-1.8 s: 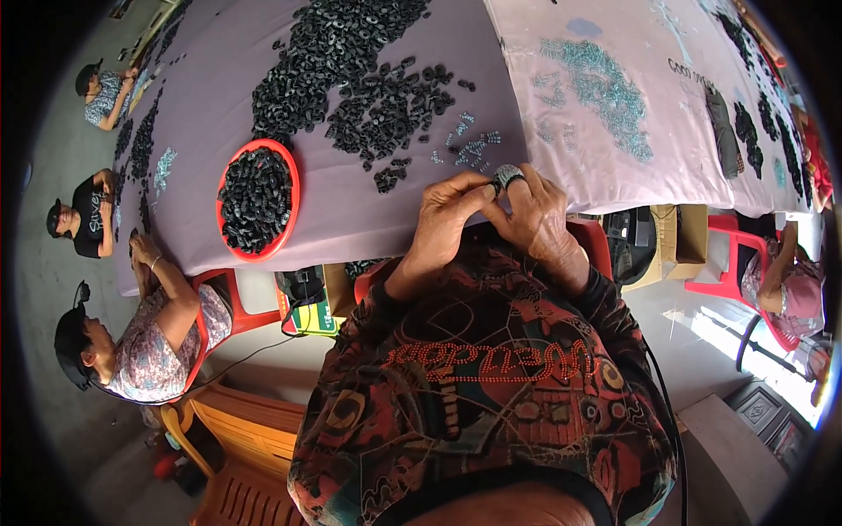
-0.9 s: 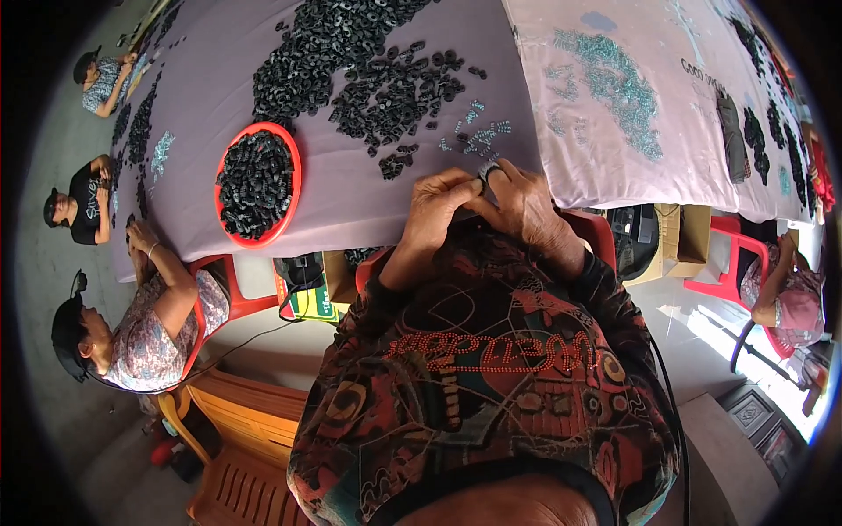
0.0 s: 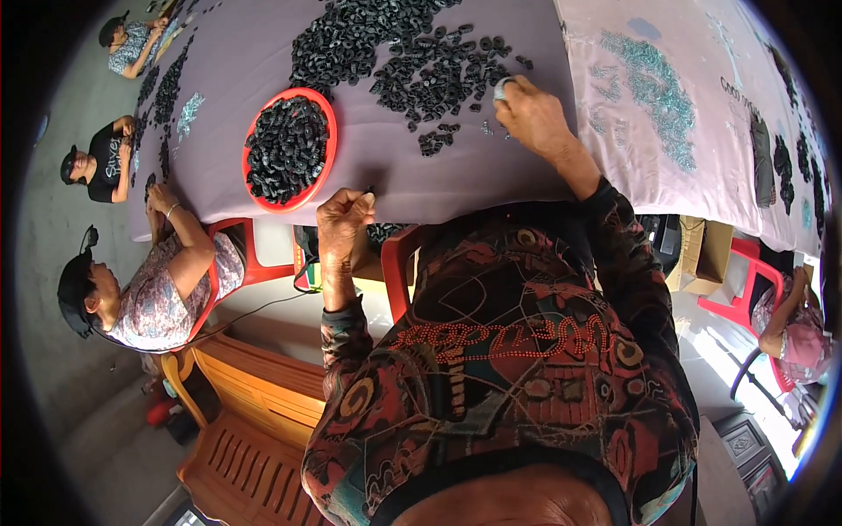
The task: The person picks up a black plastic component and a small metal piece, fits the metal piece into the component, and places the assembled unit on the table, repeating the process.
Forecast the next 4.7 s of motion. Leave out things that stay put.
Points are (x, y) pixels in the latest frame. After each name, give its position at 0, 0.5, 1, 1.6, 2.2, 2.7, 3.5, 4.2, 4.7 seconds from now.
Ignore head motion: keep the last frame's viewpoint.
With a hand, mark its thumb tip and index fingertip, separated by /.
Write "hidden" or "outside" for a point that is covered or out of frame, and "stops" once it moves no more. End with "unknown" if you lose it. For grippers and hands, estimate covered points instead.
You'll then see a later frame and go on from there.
black plastic cord-lock component: (370, 193) (350, 208) hidden hidden hidden hidden hidden hidden hidden
black plastic cord-lock component: hidden hidden hidden hidden hidden (433, 89) (472, 125) (505, 152) (508, 165)
left hand: (371, 194)/(370, 202) (348, 203)/(348, 210) (313, 161)/(296, 169) (443, 131)/(430, 109) (454, 102)/(453, 87) (421, 84)/(435, 84) (476, 134)/(471, 120) (502, 160)/(502, 151) (503, 169)/(505, 162)
right hand: (503, 103)/(508, 99) (536, 117)/(537, 117) (566, 123)/(566, 123) (555, 128)/(559, 132) (553, 127)/(558, 131) (554, 126)/(558, 132) (552, 127)/(557, 129) (525, 145)/(523, 133) (519, 162)/(516, 153)

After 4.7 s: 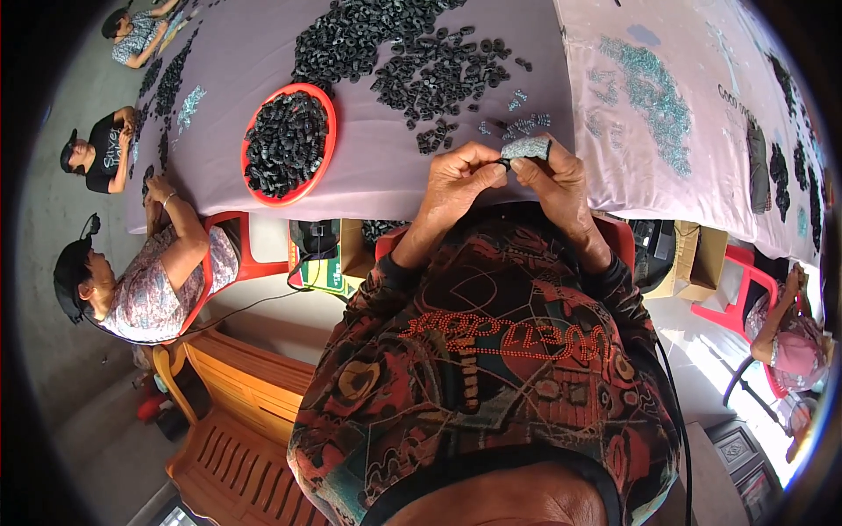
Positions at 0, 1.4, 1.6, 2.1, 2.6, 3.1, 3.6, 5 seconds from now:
black plastic cord-lock component: (505, 164) (472, 152) (473, 152) (470, 151) (495, 152) (499, 163) stops
small black plastic insert: hidden hidden hidden hidden (515, 142) (507, 160) (505, 163) hidden
left hand: (499, 168)/(502, 162) (469, 156)/(470, 153) (469, 155)/(470, 152) (466, 153)/(468, 149) (491, 155)/(494, 149) (496, 169)/(496, 165) (495, 168)/(496, 167) (495, 162)/(493, 164)
right hand: (516, 162)/(513, 153) (478, 111)/(477, 104) (477, 114)/(476, 107) (487, 93)/(484, 94) (524, 141)/(516, 135) (512, 160)/(522, 166) (516, 166)/(526, 167) (501, 172)/(509, 168)

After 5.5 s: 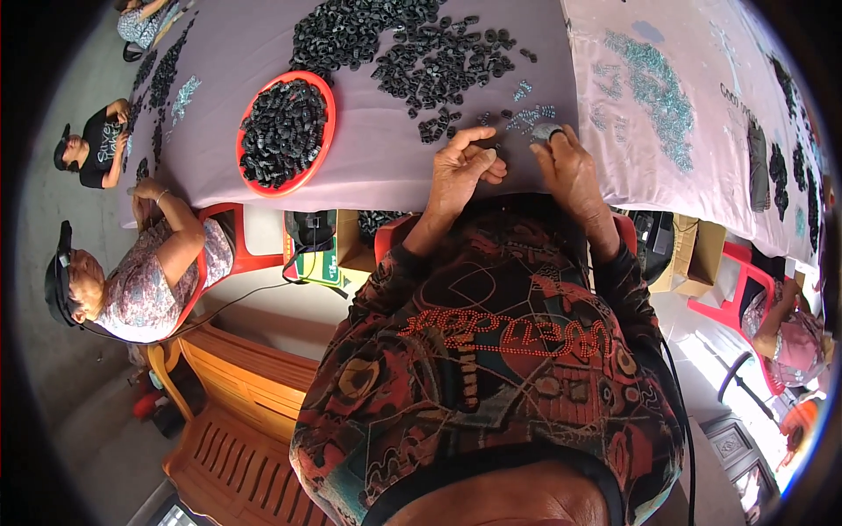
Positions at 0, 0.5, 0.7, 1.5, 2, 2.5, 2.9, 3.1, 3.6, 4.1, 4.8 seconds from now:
black plastic cord-lock component: (492, 147) (448, 140) (408, 132) (312, 152) hidden hidden hidden hidden hidden hidden hidden
black plastic cord-lock component: hidden hidden hidden hidden hidden hidden hidden hidden hidden (472, 93) (535, 188)
left hand: (491, 150)/(494, 140) (450, 144)/(451, 133) (407, 136)/(406, 125) (317, 154)/(309, 149) (295, 144)/(290, 134) (306, 143)/(288, 132) (374, 103)/(369, 90) (407, 54)/(414, 41) (426, 36)/(427, 27) (475, 102)/(462, 86) (535, 196)/(534, 184)
right hand: (539, 150)/(552, 146) (533, 123)/(535, 121) (521, 119)/(522, 117) (495, 113)/(500, 108) (539, 104)/(545, 104) (503, 135)/(505, 132) (543, 102)/(550, 103) (580, 110)/(580, 110) (577, 106)/(579, 110) (578, 105)/(583, 111) (567, 187)/(567, 176)

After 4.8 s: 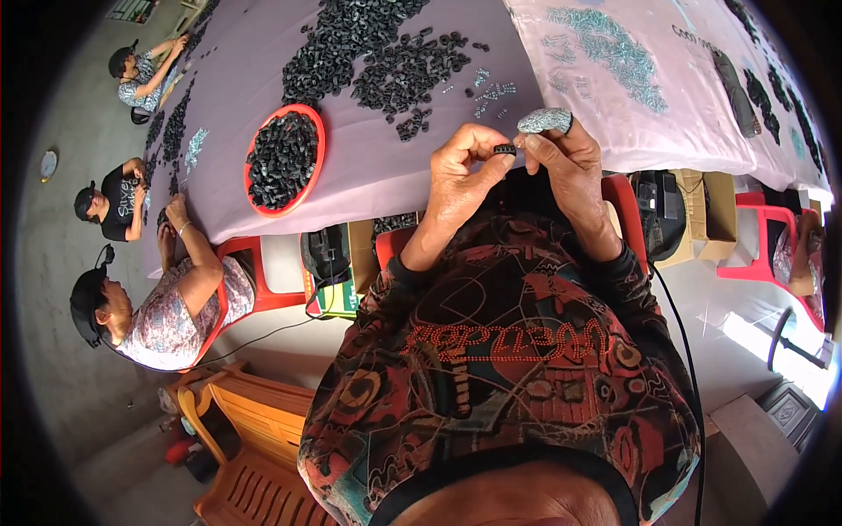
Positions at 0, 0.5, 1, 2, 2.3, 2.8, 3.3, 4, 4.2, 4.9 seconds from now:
black plastic cord-lock component: (504, 150) (495, 152) (494, 178) (487, 187) (486, 188) (469, 166) (491, 170) (488, 181) (488, 184) (481, 182)
small black plastic insert: hidden hidden hidden hidden hidden (497, 140) (500, 165) (494, 178) (494, 180) (485, 179)
left hand: (506, 158)/(502, 147) (499, 160)/(495, 148) (496, 186)/(496, 176) unknown
right hand: (530, 138)/(527, 128) (534, 139)/(531, 130) (506, 167)/(503, 160) (478, 90)/(476, 85) (465, 89)/(467, 82) (502, 139)/(495, 129) (506, 159)/(508, 161) (504, 183)/(519, 182) (501, 185)/(516, 183) (502, 185)/(500, 180)

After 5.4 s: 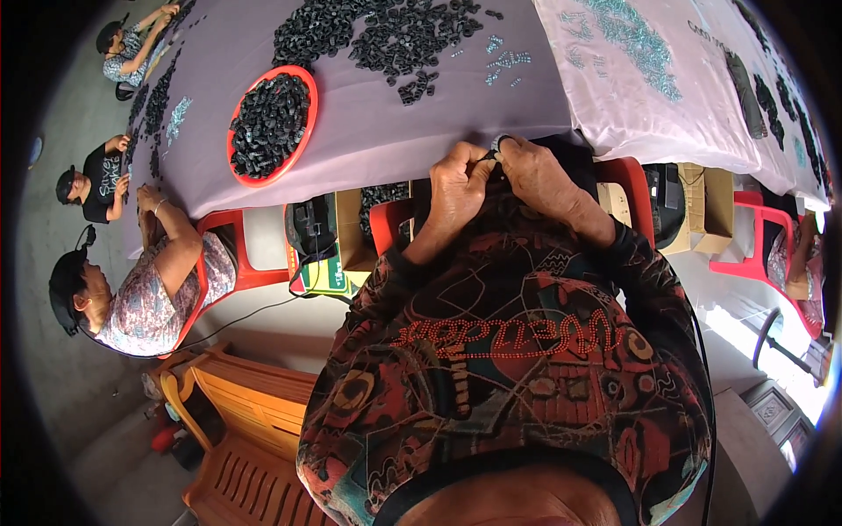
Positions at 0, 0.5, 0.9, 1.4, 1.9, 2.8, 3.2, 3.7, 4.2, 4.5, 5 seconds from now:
left hand: (489, 159)/(485, 160) (495, 165)/(492, 167) (492, 165)/(493, 166) (479, 153)/(479, 154) (486, 154)/(487, 145) (282, 131)/(281, 115) (343, 88)/(330, 73) (400, 68)/(384, 53) (374, 30)/(367, 29) (375, 27)/(360, 26) (435, 69)/(432, 65)
right hand: (509, 165)/(510, 157) (498, 174)/(507, 164) (504, 174)/(508, 166) (492, 168)/(503, 156) (515, 81)/(524, 76) (536, 76)/(541, 75) (533, 78)/(540, 78) (529, 86)/(537, 87) (527, 88)/(535, 87) (527, 87)/(535, 86) (539, 85)/(542, 83)

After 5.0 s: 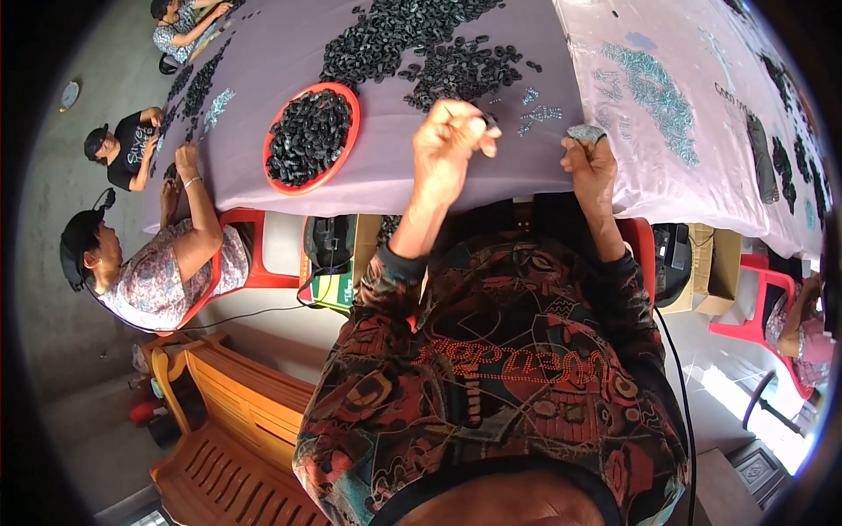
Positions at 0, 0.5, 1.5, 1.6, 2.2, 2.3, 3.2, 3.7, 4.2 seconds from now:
black plastic cord-lock component: (488, 121) (508, 160) (503, 180) (501, 180) (515, 196) stops
left hand: (476, 118)/(474, 114) (503, 166)/(503, 151) (501, 183)/(503, 176) (501, 184)/(503, 176) (510, 198)/(511, 193) stops
right hand: (567, 142)/(570, 141) (544, 164)/(547, 151) (517, 179)/(515, 175) (516, 179)/(514, 175) (516, 118)/(523, 118) (514, 115)/(521, 115) (505, 109)/(510, 105) (483, 120)/(489, 109) (475, 151)/(480, 144)

